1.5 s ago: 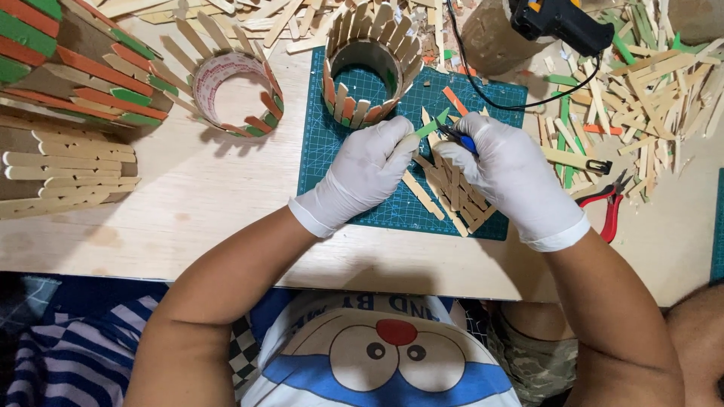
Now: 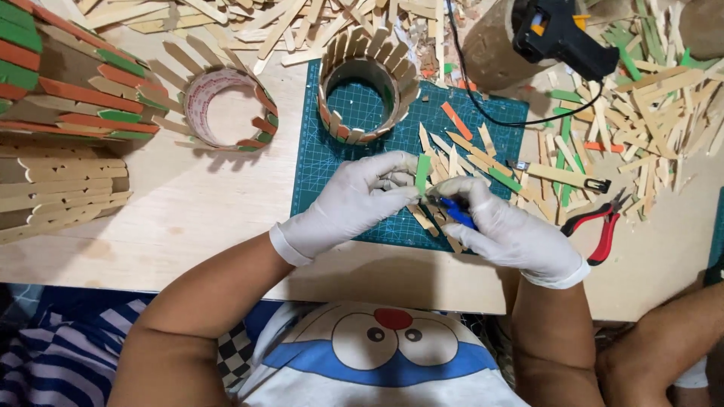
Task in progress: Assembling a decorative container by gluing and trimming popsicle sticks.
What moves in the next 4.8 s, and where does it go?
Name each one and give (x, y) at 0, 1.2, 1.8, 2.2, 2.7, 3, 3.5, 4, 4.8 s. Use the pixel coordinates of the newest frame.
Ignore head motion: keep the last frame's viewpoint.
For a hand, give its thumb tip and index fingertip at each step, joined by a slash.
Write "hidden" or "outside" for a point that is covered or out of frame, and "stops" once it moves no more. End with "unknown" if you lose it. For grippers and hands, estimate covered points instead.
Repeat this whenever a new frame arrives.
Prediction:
blue-handled cutting pliers: (451, 209) (452, 200) (449, 198) (453, 195) (447, 194) (446, 194) (446, 196) (447, 196) (453, 201)
left hand: (417, 193)/(427, 169) (410, 178)/(418, 157) (414, 179)/(422, 154) (413, 179)/(419, 155) (413, 185)/(421, 162) (410, 184)/(417, 165) (412, 189)/(421, 173) (415, 189)/(423, 169) (421, 194)/(429, 173)
right hand: (448, 233)/(445, 199) (453, 207)/(440, 186) (446, 205)/(434, 184) (449, 194)/(444, 181) (448, 196)/(444, 187) (453, 193)/(444, 185) (456, 200)/(446, 185) (460, 198)/(445, 187) (459, 208)/(434, 178)

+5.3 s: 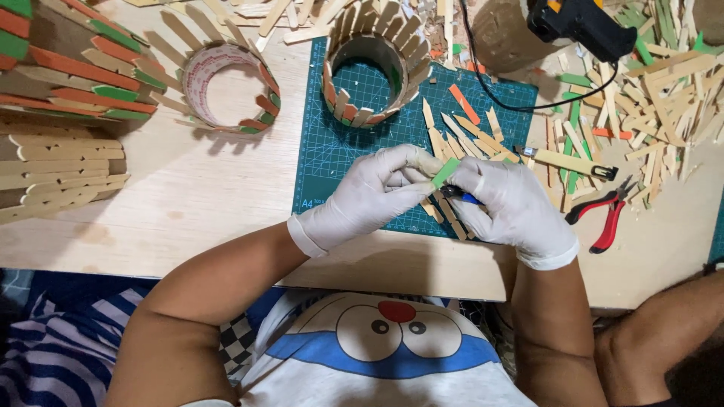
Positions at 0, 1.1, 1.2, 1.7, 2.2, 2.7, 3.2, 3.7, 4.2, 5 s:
short green popsicle stick: (445, 173) (428, 154) (427, 155) (429, 156) (428, 158) (428, 159) (428, 156) (430, 159) stops
blue-handled cutting pliers: (462, 196) (477, 213) (483, 241) (443, 251) (445, 252) (435, 231) (436, 234) (441, 228) (452, 207) (450, 205)
left hand: (430, 187)/(440, 168) (417, 170)/(423, 149) (418, 170)/(422, 149) (418, 171)/(423, 151) (419, 173)/(424, 153) (419, 173)/(422, 152) (420, 170)/(424, 150) (420, 175)/(426, 154) stops
right hand: (455, 195)/(445, 187) (461, 212)/(446, 210) (505, 215)/(488, 225) (444, 286)/(430, 278) (438, 262)/(410, 250) (431, 255)/(408, 221) (438, 250)/(401, 221) (448, 253)/(421, 219) (443, 225)/(432, 179) (440, 224)/(434, 179)

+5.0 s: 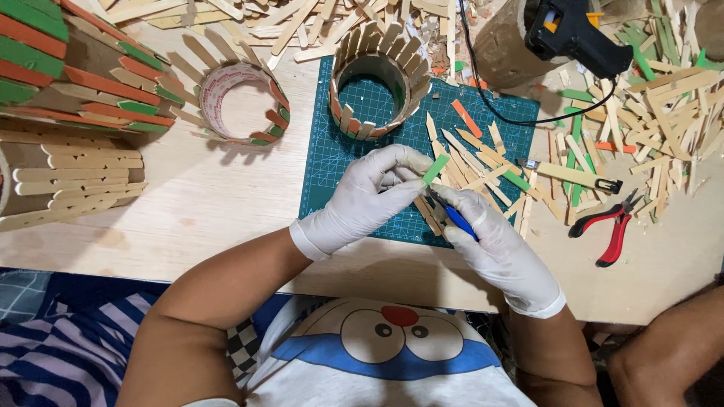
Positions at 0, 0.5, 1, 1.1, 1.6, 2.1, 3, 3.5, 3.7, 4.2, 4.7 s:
right hand: (443, 231)/(437, 188) (446, 229)/(438, 186) (449, 230)/(440, 189) (449, 229)/(440, 188) (453, 221)/(439, 190) (437, 214)/(436, 196) (447, 211)/(444, 189) (451, 214)/(442, 194) (453, 213)/(442, 189) stops

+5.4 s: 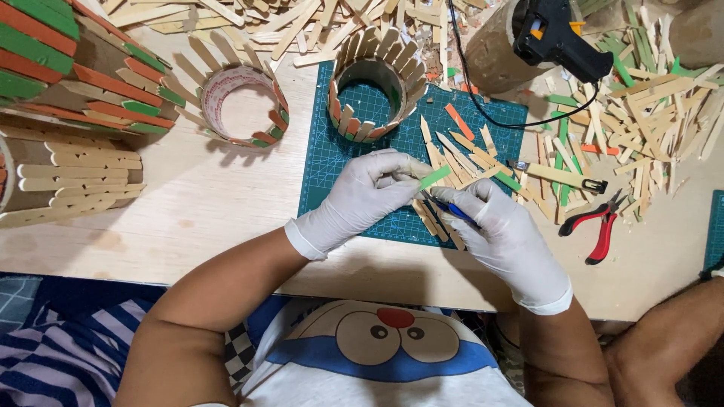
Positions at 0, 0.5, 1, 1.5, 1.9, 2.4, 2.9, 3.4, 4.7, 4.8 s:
blue-handled cutting pliers: (452, 209) (456, 208) (456, 209) (449, 205) (449, 206) (447, 204) (448, 201) (446, 196) (468, 184) (466, 187)
right hand: (449, 211)/(443, 194) (444, 212)/(446, 198) (450, 210)/(463, 208) (447, 210)/(443, 196) (448, 210)/(443, 196) (447, 212)/(445, 199) (444, 204)/(442, 195) (425, 215)/(444, 191) (434, 184)/(444, 173) (431, 188)/(442, 185)

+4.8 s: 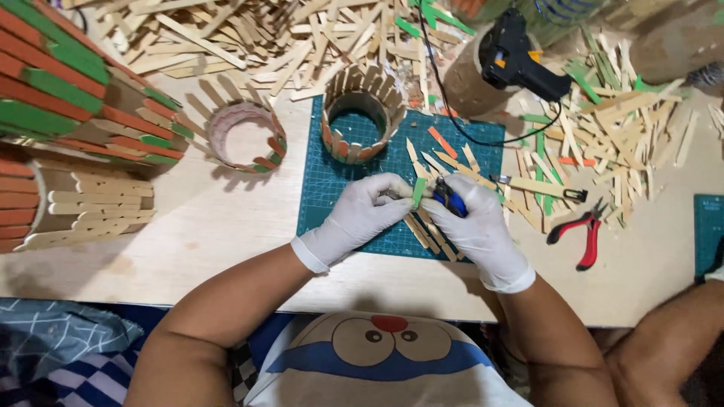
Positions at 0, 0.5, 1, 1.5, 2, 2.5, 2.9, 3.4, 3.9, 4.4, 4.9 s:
blue-handled cutting pliers: (450, 199) (443, 210) (449, 203) (440, 205) (441, 204) (436, 204) (433, 203) stops
right hand: (418, 202)/(428, 198) (419, 215)/(425, 198) (429, 207)/(435, 190) (433, 209)/(431, 196) (431, 203)/(427, 190) (434, 210)/(426, 193) (437, 212)/(424, 191) (434, 208)/(424, 186) (435, 210)/(425, 188) (430, 205)/(424, 190) (428, 206)/(425, 194)

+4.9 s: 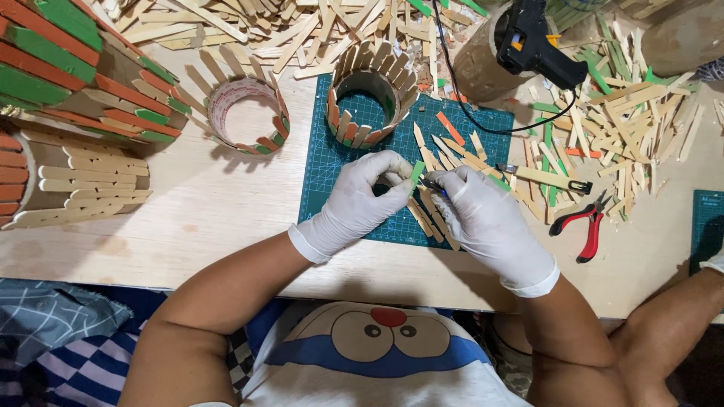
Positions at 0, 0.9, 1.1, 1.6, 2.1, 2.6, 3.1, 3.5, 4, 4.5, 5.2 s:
short green popsicle stick: (415, 175) (414, 171) (417, 170) (414, 164) (410, 158) (413, 161) (418, 179) stops
blue-handled cutting pliers: (438, 189) (438, 184) (441, 182) (438, 178) (430, 179) (445, 192) (446, 201) (445, 202) (442, 201) stops
left hand: (415, 182)/(413, 177) (413, 175)/(411, 171) (412, 175)/(411, 174) (411, 174)/(405, 189) (407, 171)/(397, 188) (407, 174)/(400, 188) (411, 181)/(401, 205) (411, 188)/(406, 209) (407, 185)/(399, 206) stops
right hand: (436, 193)/(434, 181) (442, 193)/(443, 185) (450, 190)/(444, 181) (431, 189)/(439, 173) (421, 186)/(428, 171) (432, 192)/(433, 174) (444, 200)/(435, 190) (440, 200)/(433, 190) (443, 207)/(437, 196) (444, 207)/(436, 196) (440, 208)/(442, 199)

